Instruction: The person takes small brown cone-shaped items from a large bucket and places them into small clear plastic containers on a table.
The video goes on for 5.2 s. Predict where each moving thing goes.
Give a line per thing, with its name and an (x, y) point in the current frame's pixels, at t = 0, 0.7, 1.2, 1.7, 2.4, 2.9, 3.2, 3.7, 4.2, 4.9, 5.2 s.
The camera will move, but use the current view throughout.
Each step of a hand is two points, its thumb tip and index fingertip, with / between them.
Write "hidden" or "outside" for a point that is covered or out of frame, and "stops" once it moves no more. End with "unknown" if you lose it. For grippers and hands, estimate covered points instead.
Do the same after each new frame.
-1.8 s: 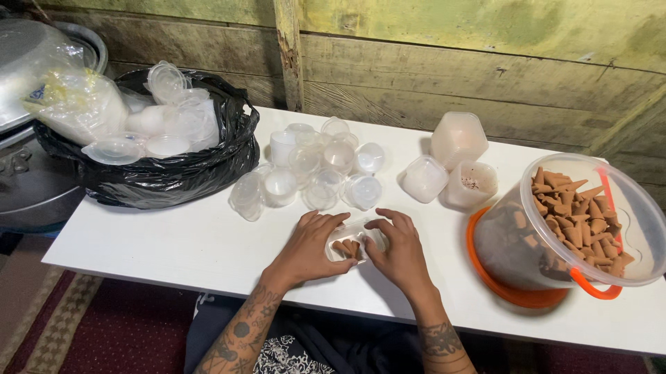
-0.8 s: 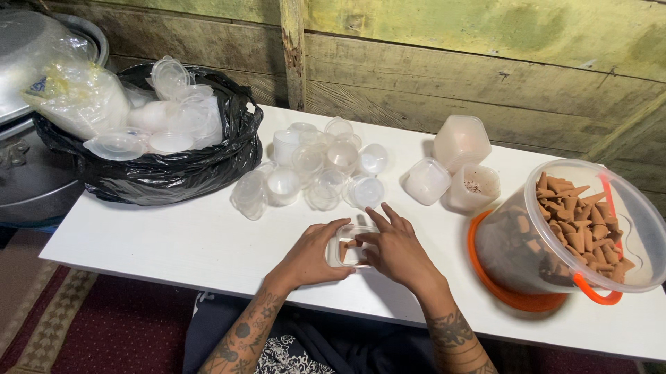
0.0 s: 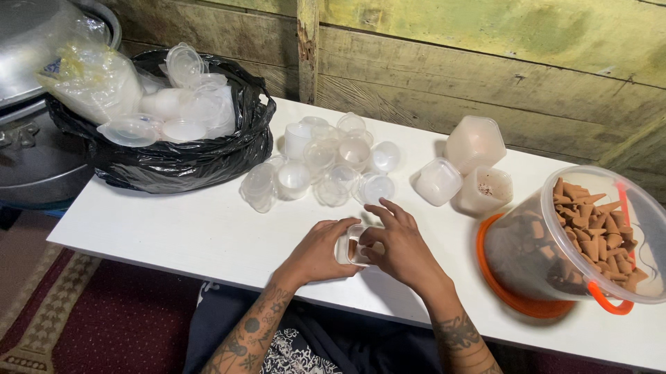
clear rectangular plastic container: (359, 247) (358, 243) (356, 245) (360, 245) (367, 246) (362, 245) (362, 246) (367, 243) (368, 245) (370, 251) (371, 252)
small brown cone: (352, 248) hidden hidden (362, 232) (359, 239) stops
small brown cone: (378, 257) (378, 257) (378, 257) (378, 257) (378, 257) (373, 257) (371, 257) (367, 257) (373, 259) (384, 249) (395, 244)
right hand: (367, 255)/(366, 249) (358, 254)/(366, 245) (365, 249)/(367, 242) (373, 241)/(373, 239) (392, 241)/(390, 230) (367, 234)/(376, 233) (369, 238)/(374, 234) (368, 253)/(370, 258) (372, 266)/(375, 266) (382, 246)/(377, 247) (390, 246)/(391, 243)

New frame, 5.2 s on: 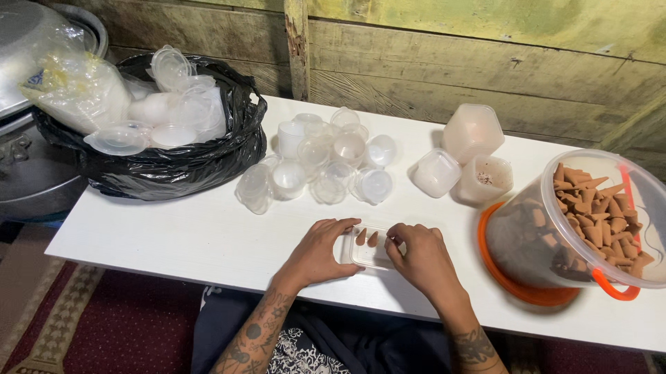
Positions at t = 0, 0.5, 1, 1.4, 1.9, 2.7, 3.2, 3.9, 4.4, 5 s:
clear rectangular plastic container: (369, 248) (366, 247) (369, 248) (373, 249) (383, 254) stops
small brown cone: (392, 239) (377, 240) stops
small brown cone: hidden hidden hidden hidden hidden hidden (596, 192) (423, 228) (404, 227) (383, 234)
left hand: (358, 272)/(358, 222) (357, 271)/(357, 221) (356, 271)/(357, 221) (360, 271)/(361, 221) (372, 261)/(366, 214) (576, 188)/(572, 172) (565, 196)/(551, 167) (396, 235)/(401, 217) (407, 236)/(409, 230) (389, 239)/(392, 240)
right hand: (387, 241)/(388, 238) (382, 241)/(381, 237) (385, 240)/(387, 231) (392, 243)/(392, 235) (469, 259)/(469, 251) (617, 198)/(607, 185) (603, 202)/(611, 189) (440, 223)/(435, 210) (416, 228)/(412, 214) (431, 232)/(432, 225)

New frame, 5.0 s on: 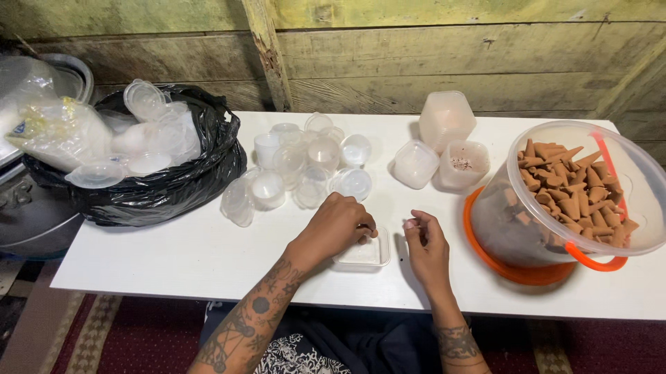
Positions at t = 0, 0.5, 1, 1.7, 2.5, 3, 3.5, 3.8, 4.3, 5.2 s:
small brown cone: hidden hidden hidden hidden hidden hidden hidden hidden (578, 186) (554, 180)
left hand: (367, 235)/(371, 235) (371, 238)/(375, 234) (377, 237)/(376, 227) (349, 272)/(342, 219) (352, 271)/(344, 220) (355, 272)/(344, 218) (356, 271)/(347, 220) (358, 275)/(347, 219) (410, 242)/(402, 194) (527, 197)/(530, 159)
right hand: (411, 223)/(413, 215) (403, 227)/(400, 222) (404, 227)/(400, 223) (374, 255)/(370, 241) (383, 256)/(374, 239) (478, 223)/(487, 206) (549, 202)/(545, 191) (566, 196)/(561, 185) (581, 189)/(577, 184) (562, 182)/(573, 172)

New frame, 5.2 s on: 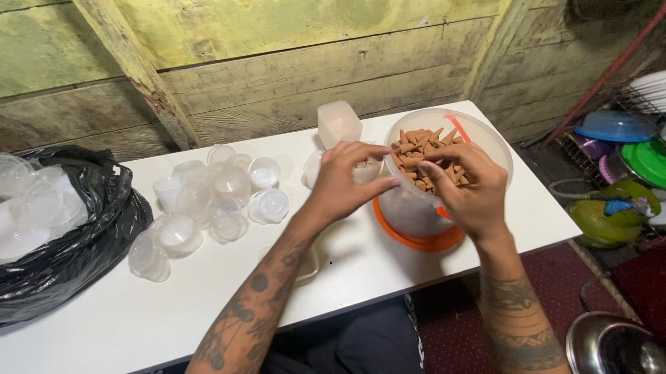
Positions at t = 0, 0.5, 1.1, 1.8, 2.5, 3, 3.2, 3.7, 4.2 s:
clear rectangular plastic container: (306, 265) (306, 265) (306, 265) (306, 265) (301, 264) (299, 264) (296, 262) (290, 264) (286, 265)
small brown cone: (413, 163) (284, 252) (273, 264) (266, 272) (268, 271) (266, 273) (266, 268) stops
left hand: (399, 183)/(393, 150) (230, 257)/(233, 251) (245, 264)/(249, 257) (269, 282)/(264, 273) (268, 277)/(264, 266) (265, 275)/(265, 274) (265, 272)/(263, 264) stops
right hand: (419, 163)/(424, 154) (288, 252)/(288, 235) (274, 273)/(268, 270) (307, 253)/(305, 237) stops

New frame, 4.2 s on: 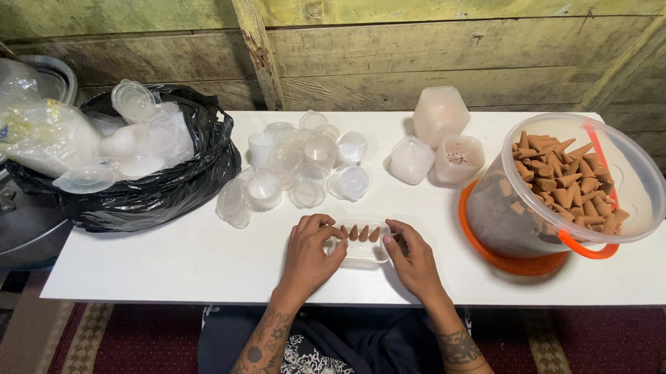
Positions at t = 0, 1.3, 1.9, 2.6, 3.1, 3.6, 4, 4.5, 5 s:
small brown cone: hidden hidden hidden hidden hidden hidden hidden (563, 143) (372, 227)
left hand: (343, 243)/(341, 241) (347, 242)/(340, 236) (394, 219)/(390, 216) (531, 147)/(526, 142) (538, 152)/(534, 145) (520, 145)/(515, 138) (460, 149)/(463, 135) (325, 195)/(324, 184) (321, 213)/(323, 210)
right hand: (386, 234)/(387, 221) (392, 232)/(390, 222) (412, 231)/(411, 220) (565, 159)/(557, 154) (557, 154)/(554, 147) (540, 163)/(539, 162) (525, 170)/(525, 165) (559, 134)/(568, 144) (374, 232)/(373, 222)

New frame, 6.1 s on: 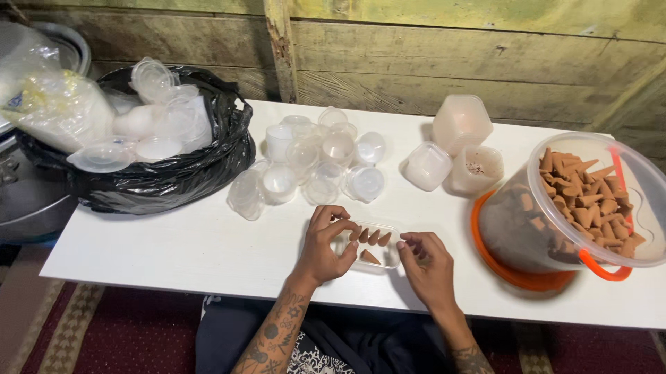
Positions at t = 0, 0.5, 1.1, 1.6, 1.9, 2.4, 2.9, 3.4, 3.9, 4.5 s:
clear rectangular plastic container: (373, 246) (382, 251) (385, 249) (381, 246) (379, 246) (366, 243) (356, 241) (355, 241) (352, 247) (350, 251)
small brown cone: (369, 257) (381, 263) hidden hidden hidden (363, 250) (342, 254) (344, 258) (354, 250) (346, 254)
left hand: (358, 243)/(355, 238) (377, 267)/(375, 264) (379, 269)/(374, 263) (377, 269)/(374, 262) (376, 267)/(369, 261) (369, 265)/(364, 254) (359, 261)/(343, 222) (340, 261)/(345, 220) (362, 266)/(349, 222) (368, 280)/(353, 225)
right hand: (399, 244)/(402, 236) (403, 246)/(402, 236) (400, 246)/(401, 239) (393, 250)/(396, 238) (395, 249)/(397, 239) (392, 251)/(396, 240) (392, 254)/(395, 243) (343, 269)/(338, 258) (359, 255)/(355, 252) (361, 258)/(351, 241)

